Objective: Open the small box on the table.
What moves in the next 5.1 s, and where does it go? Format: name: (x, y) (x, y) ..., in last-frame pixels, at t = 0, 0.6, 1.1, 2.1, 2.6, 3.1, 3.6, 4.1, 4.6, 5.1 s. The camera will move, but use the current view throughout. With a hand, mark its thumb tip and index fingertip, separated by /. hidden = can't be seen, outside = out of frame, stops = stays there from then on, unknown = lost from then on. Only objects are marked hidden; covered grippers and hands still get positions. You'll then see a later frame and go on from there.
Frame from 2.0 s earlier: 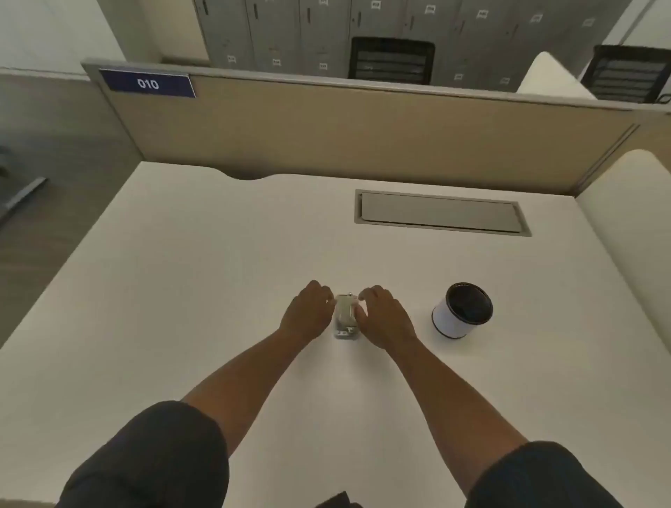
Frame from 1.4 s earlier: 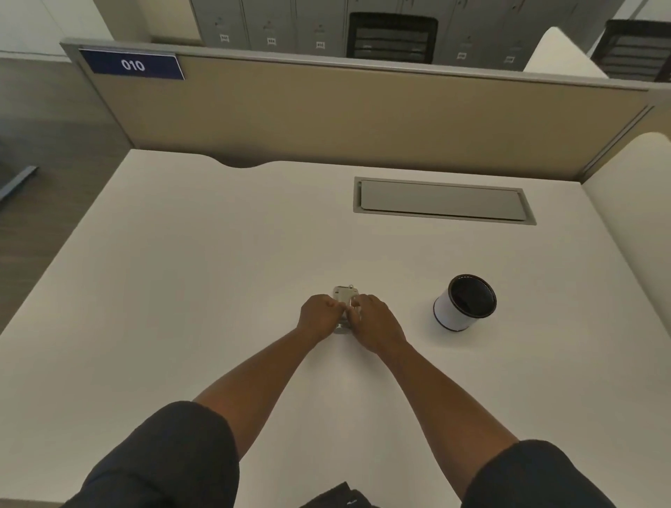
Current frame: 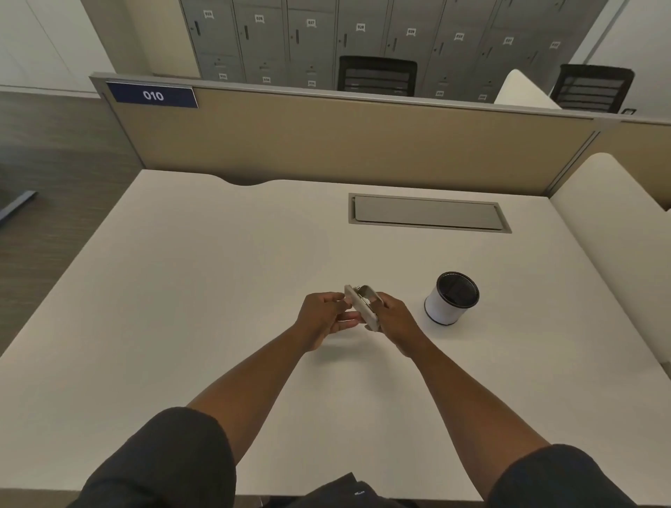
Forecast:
small gray metal hole punch body: (364, 306) (377, 306) (360, 299) (354, 293) (356, 287) (357, 288) (353, 288) (353, 293) stops
clear plastic tray lid: (359, 308) (372, 307) hidden hidden hidden hidden hidden hidden hidden hidden
left hand: (352, 300)/(355, 301) (357, 305)/(355, 296) (352, 300)/(365, 295) (346, 291)/(361, 287) (349, 284)/(360, 281) (358, 306)/(365, 284) (354, 314)/(360, 283) (355, 303)/(364, 290) (349, 295)/(363, 291) (349, 302)/(363, 294)
right hand: (369, 293)/(359, 301) (378, 297)/(367, 301) (367, 297)/(360, 301) (360, 291)/(359, 270) (355, 286)/(363, 266) (366, 282)/(370, 266) (362, 284)/(365, 266) (363, 291)/(364, 270) stops

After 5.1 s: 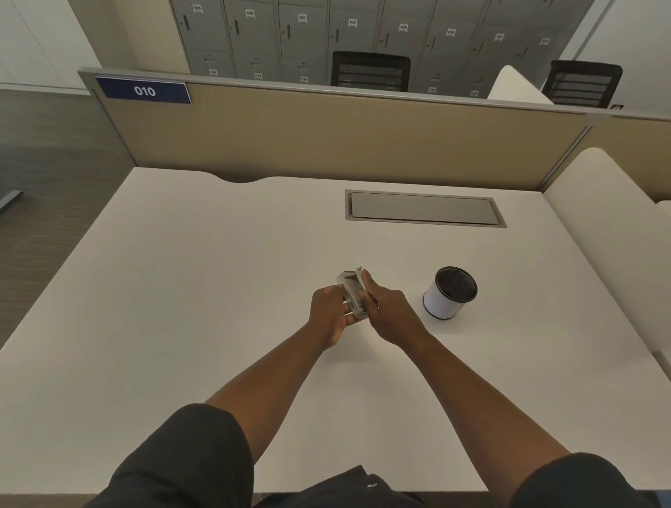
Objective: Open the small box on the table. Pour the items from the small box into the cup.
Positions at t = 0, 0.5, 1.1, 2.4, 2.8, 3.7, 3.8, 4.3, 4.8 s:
small gray metal hole punch body: (354, 291) (356, 289) (371, 275) (381, 299) (369, 311) (381, 327) stops
clear plastic tray lid: hidden hidden (357, 293) (333, 300) (341, 298) (375, 300) (387, 298) (441, 276) (465, 264)
small white paper bits: hidden hidden (359, 296) (335, 302) (342, 300) (375, 301) (387, 299) (442, 280) (465, 271)
left hand: (349, 298)/(363, 290) (355, 295)/(358, 284) (346, 294)/(352, 286) (326, 296)/(330, 292) (332, 295)/(337, 290) (367, 293)/(377, 290) (381, 290)/(391, 289) (429, 269)/(434, 272) (455, 258)/(457, 252)
right hand: (363, 291)/(362, 267) (377, 284)/(368, 267) (384, 269)/(369, 267) (387, 297)/(390, 290) (374, 334)/(383, 316) (395, 292)/(384, 293) (400, 293)/(390, 294) (455, 276)/(448, 278) (481, 263)/(474, 262)

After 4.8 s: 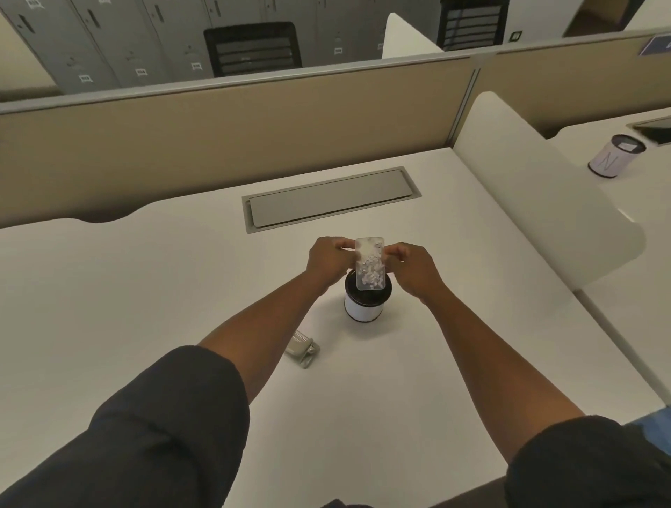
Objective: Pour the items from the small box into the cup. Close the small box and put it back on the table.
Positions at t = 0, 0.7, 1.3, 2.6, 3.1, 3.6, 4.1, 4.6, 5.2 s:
clear plastic tray lid: (370, 263) (369, 271) (371, 271) (365, 261) (368, 262) (362, 261) (364, 269) (362, 269) (267, 299)
small white paper bits: (370, 272) (367, 287) (368, 298) (368, 298) (368, 298) (368, 298) (368, 298) (368, 298) hidden
left hand: (358, 260)/(360, 252) (358, 264)/(359, 258) (359, 268)/(360, 259) (352, 265)/(352, 262) (357, 270)/(360, 268) (350, 274)/(353, 270) (354, 273)/(355, 268) (349, 272)/(351, 272) (260, 302)/(260, 300)
right hand: (386, 258)/(379, 258) (384, 265)/(384, 262) (389, 269)/(387, 265) (389, 274)/(380, 262) (390, 264)/(384, 260) (382, 276)/(380, 264) (383, 272)/(382, 268) (385, 276)/(381, 269) (288, 310)/(290, 304)

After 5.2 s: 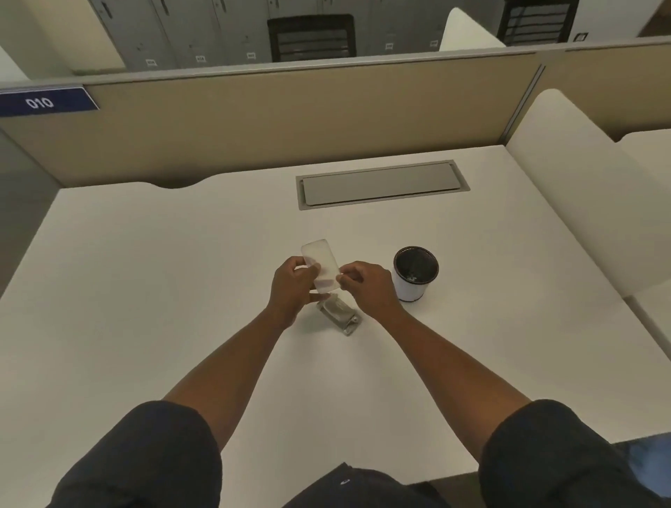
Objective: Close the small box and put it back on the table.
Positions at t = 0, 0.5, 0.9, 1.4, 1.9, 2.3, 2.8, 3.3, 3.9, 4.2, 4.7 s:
small gray metal hole punch body: (340, 313) (329, 307) (329, 310) (331, 297) (313, 293) (306, 291) (297, 293) (291, 292) (289, 288) stops
clear plastic tray lid: (322, 265) (276, 299) (269, 306) (282, 306) (294, 302) (295, 299) (293, 299) hidden hidden hidden hidden
left hand: (317, 266)/(315, 266) (272, 302)/(275, 300) (266, 309)/(269, 304) (278, 315)/(281, 301) (290, 308)/(299, 295) (294, 303)/(303, 293) (298, 304)/(308, 292) (274, 283)/(295, 286) (268, 285)/(286, 284) stops
right hand: (340, 277)/(341, 273) (334, 314)/(345, 304) (340, 309)/(342, 305) (335, 304)/(325, 288) (311, 290)/(311, 274) (310, 289)/(305, 273) (304, 285)/(300, 270) (303, 287)/(294, 269) (304, 280)/(317, 263) (317, 294)/(311, 299) (319, 291)/(318, 291)

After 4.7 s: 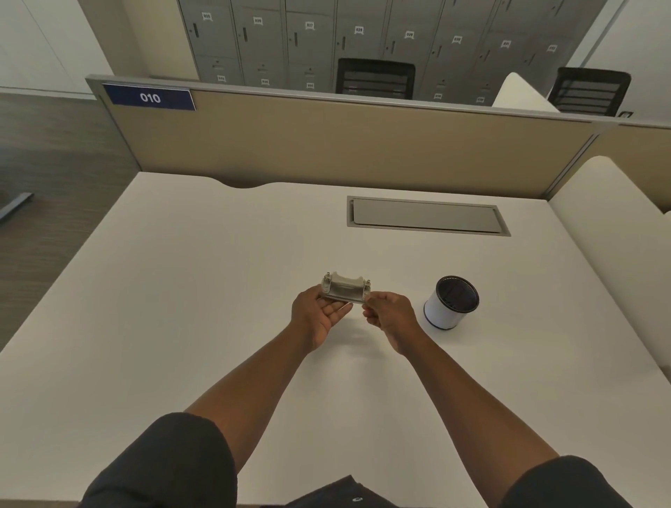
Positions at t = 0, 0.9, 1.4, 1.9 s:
small gray metal hole punch body: (345, 288) (351, 310) (346, 297) (344, 303)
left hand: (323, 289)/(337, 290) (334, 302)/(342, 301) (348, 296)/(350, 298) (347, 302)/(339, 309)
right hand: (367, 300)/(365, 299) (374, 298)/(366, 303) (361, 311)/(354, 313) (354, 309)/(352, 306)

